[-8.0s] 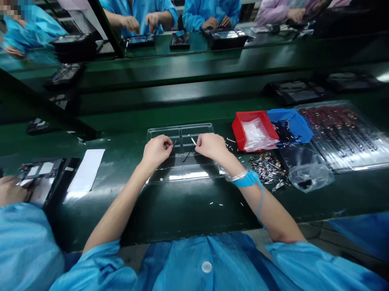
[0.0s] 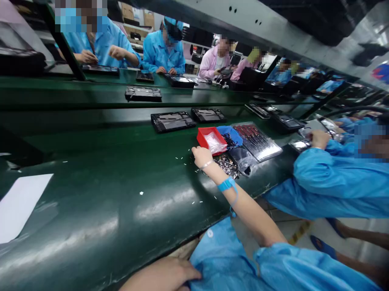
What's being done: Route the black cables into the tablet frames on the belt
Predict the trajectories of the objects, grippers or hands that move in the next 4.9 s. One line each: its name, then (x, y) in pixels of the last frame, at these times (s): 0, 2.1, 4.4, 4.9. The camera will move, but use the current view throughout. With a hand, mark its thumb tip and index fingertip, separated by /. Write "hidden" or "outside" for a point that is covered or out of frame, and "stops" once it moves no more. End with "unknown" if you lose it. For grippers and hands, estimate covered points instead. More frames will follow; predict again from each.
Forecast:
black tablet frame with silver panel: (173, 121) (164, 124) (174, 178) (174, 178)
black tablet frame with silver panel: (208, 116) (208, 116) (186, 111) (169, 172)
left hand: (190, 289)/(191, 272) (148, 129)/(151, 126) (175, 114)/(176, 113) (181, 195)/(170, 192)
right hand: (191, 157)/(191, 153) (207, 166)/(202, 168) (205, 168)/(201, 170) (210, 163)/(204, 165)

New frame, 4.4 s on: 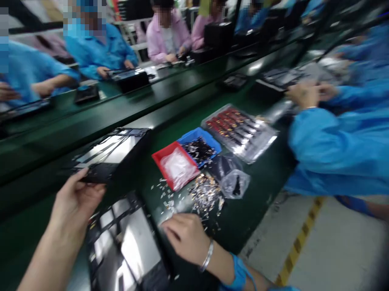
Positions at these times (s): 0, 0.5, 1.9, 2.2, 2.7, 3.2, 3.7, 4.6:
black tablet frame with silver panel: (111, 153) outside outside stops
thin black cable: hidden hidden (166, 224) (166, 224) (167, 226) (172, 215) (161, 226) (90, 290)
left hand: (87, 172)/(78, 178) outside outside (93, 287)/(104, 267) (115, 260)/(130, 245) (118, 255)/(132, 243) (119, 256)/(132, 245) (124, 259)/(135, 263)
right hand: (167, 227)/(162, 233) (168, 222)/(163, 224) (196, 225)/(194, 225) (186, 221)/(186, 222) (175, 207)/(178, 211) (188, 207)/(188, 209) (180, 222)/(179, 225) (125, 261)/(115, 265)

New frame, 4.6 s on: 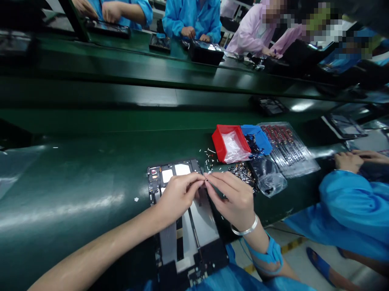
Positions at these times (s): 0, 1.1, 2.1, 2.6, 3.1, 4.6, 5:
thin black cable: (205, 180) (219, 175) (209, 186) (207, 188) (150, 225) (153, 220) (156, 218)
left hand: (202, 180)/(209, 187) (200, 182)/(205, 173) (206, 190)/(211, 195) (210, 189)/(207, 196) (121, 228)/(127, 216) (142, 241)/(154, 227) (153, 249)/(159, 226)
right hand: (208, 181)/(202, 179) (217, 182)/(217, 189) (210, 187)/(204, 188) (214, 183)/(205, 180) (161, 203)/(162, 190) (163, 198)/(163, 200) (159, 197)/(163, 198)

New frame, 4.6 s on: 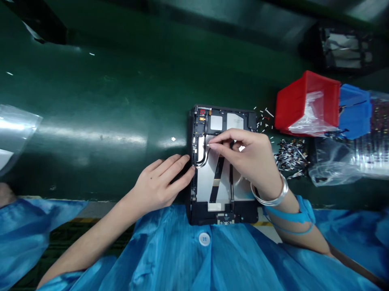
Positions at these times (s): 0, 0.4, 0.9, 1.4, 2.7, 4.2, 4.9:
black tablet frame with silver panel: (222, 166) (222, 166) (222, 166) (222, 166) (194, 66) outside outside
thin black cable: (202, 161) (203, 161) (205, 157) (205, 153) (206, 29) hidden hidden
thin black cable: hidden hidden hidden hidden hidden (291, 129) (296, 122)
left hand: (179, 176)/(192, 169) (189, 186)/(199, 169) (194, 188)/(198, 174) (199, 181)/(205, 162) (189, 83)/(190, 68) (290, 133)/(287, 137) (291, 127)/(287, 126)
right hand: (210, 144)/(208, 147) (203, 142)/(208, 144) (205, 142)/(207, 144) (206, 141)/(206, 144) (274, 145)/(269, 145) (310, 131)/(290, 127) (316, 122)/(296, 123)

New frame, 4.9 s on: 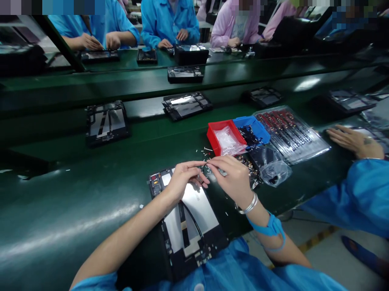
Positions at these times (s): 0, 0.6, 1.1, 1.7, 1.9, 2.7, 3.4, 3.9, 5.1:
thin black cable: (206, 164) (200, 163) (197, 181) (164, 217) (165, 215) (166, 214) (165, 212) (166, 206) (167, 214)
left hand: (203, 169)/(209, 165) (201, 164)/(205, 156) (199, 178)/(208, 159) (148, 247)/(157, 228) (151, 245)/(162, 226) (149, 241)/(161, 225) (150, 239)/(167, 222) (155, 239)/(170, 223) (154, 215)/(168, 200)
right hand: (212, 163)/(206, 164) (236, 148)/(230, 145) (199, 173)/(203, 176) (165, 205)/(170, 207) (167, 204)/(171, 207) (168, 200)/(170, 202) (162, 195)/(164, 194) (162, 194)/(165, 195) (178, 184)/(178, 180)

